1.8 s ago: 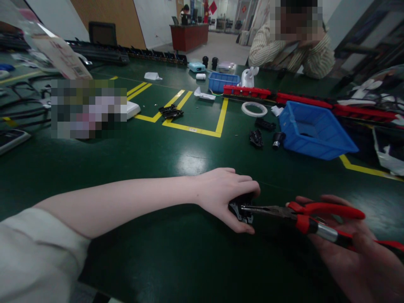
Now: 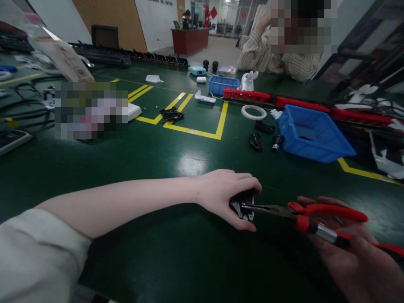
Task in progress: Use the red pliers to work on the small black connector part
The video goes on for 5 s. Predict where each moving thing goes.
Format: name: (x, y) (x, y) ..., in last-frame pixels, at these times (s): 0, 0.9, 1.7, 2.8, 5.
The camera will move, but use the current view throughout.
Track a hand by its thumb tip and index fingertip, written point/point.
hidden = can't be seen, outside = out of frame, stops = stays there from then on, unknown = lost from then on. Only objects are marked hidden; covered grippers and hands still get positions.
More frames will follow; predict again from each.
red needle-nose pliers: (304, 216) (308, 223) (308, 213) (300, 207) (326, 205)
small black connector part: (243, 206) (241, 202) (243, 200) (243, 196) (246, 203)
left hand: (251, 234)/(258, 197) (255, 233)/(241, 193) (248, 222)/(238, 195) (251, 214)/(234, 193) (287, 162)/(279, 158)
right hand: (334, 224)/(318, 203) (346, 248)/(351, 213) (339, 222)/(330, 202) (324, 209)/(314, 197) (360, 217)/(367, 191)

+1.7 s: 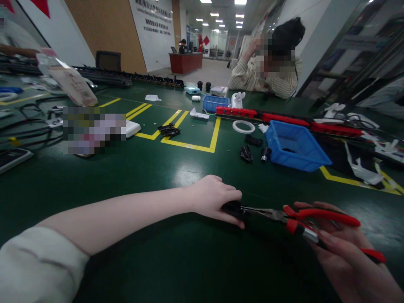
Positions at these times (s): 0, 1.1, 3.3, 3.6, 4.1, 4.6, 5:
red needle-nose pliers: (294, 220) (287, 215) (306, 211) (293, 202) (274, 212) (270, 221) (257, 206)
small black connector part: (234, 210) (234, 205) (235, 211) (231, 208) (213, 209) (205, 211) (202, 206)
left hand: (241, 231)/(232, 205) (244, 223)/(228, 203) (266, 174)/(260, 170) (232, 218)/(239, 201) (212, 217)/(217, 203) (208, 220)/(218, 210) (213, 216)/(218, 207)
right hand: (316, 225)/(313, 208) (306, 215)/(299, 204) (331, 220)/(336, 197) (312, 204)/(324, 182) (287, 219)/(281, 183) (264, 231)/(254, 205) (249, 215)/(245, 197)

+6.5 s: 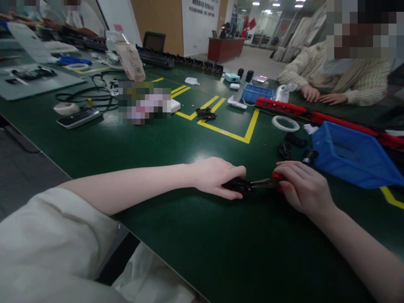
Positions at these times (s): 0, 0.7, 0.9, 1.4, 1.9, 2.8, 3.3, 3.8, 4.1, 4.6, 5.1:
red needle-nose pliers: (276, 181) (272, 186) (271, 184) (270, 184) (271, 183) (269, 183) (270, 183) (271, 184) (272, 182) (271, 186) (272, 188)
left hand: (241, 199)/(239, 182) (239, 203)/(238, 186) (240, 203)/(237, 182) (240, 199)/(236, 182) (243, 198)/(234, 183) (242, 200)/(235, 185) (238, 198)/(253, 186) (233, 178)/(252, 171) (238, 189)/(252, 174) (241, 203)/(250, 176) (245, 206)/(249, 176)
right hand: (278, 181)/(272, 177) (271, 184)/(271, 186) (268, 184)/(271, 184) (266, 183)/(272, 186) (267, 182)/(273, 187) (266, 183)/(272, 187) (267, 184)/(269, 185) (268, 183)/(270, 184) (269, 182)/(270, 182) stops

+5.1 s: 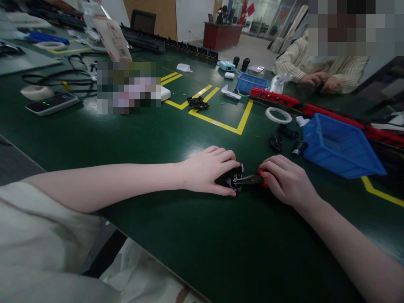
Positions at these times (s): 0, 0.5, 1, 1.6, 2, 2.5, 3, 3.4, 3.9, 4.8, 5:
small black connector part: (232, 178) (232, 178) (232, 178) (232, 179) (232, 177) (229, 178) (225, 180) (224, 180) (224, 182) (225, 178) (227, 177)
left hand: (234, 197)/(240, 167) (235, 196)/(238, 169) (233, 196)/(236, 172) (233, 197)/(236, 173) (234, 194)/(234, 171) (232, 192)/(244, 171) (227, 194)/(231, 175) (225, 194)/(219, 175) (226, 193)/(217, 177) (225, 188)/(235, 173) (225, 185)/(237, 173)
right hand: (261, 172)/(259, 175) (262, 172)/(260, 176) (261, 172)/(260, 176) (262, 172)/(260, 176) (263, 171)/(260, 176) (263, 172)/(260, 177) (264, 171)/(262, 177) (265, 171)/(262, 176) (264, 172)/(261, 176) (265, 172)/(259, 173) (270, 166)/(263, 168)

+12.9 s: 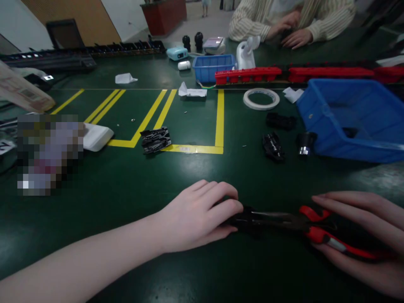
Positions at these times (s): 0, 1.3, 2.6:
red needle-nose pliers: (314, 226) (322, 227) (308, 236)
small black connector part: (243, 220) (246, 222) (252, 229)
left hand: (235, 227)/(240, 212) (239, 231)/(237, 217) (241, 223)/(248, 219)
right hand: (319, 230)/(314, 201) (317, 235)/(314, 203) (317, 247)/(310, 212)

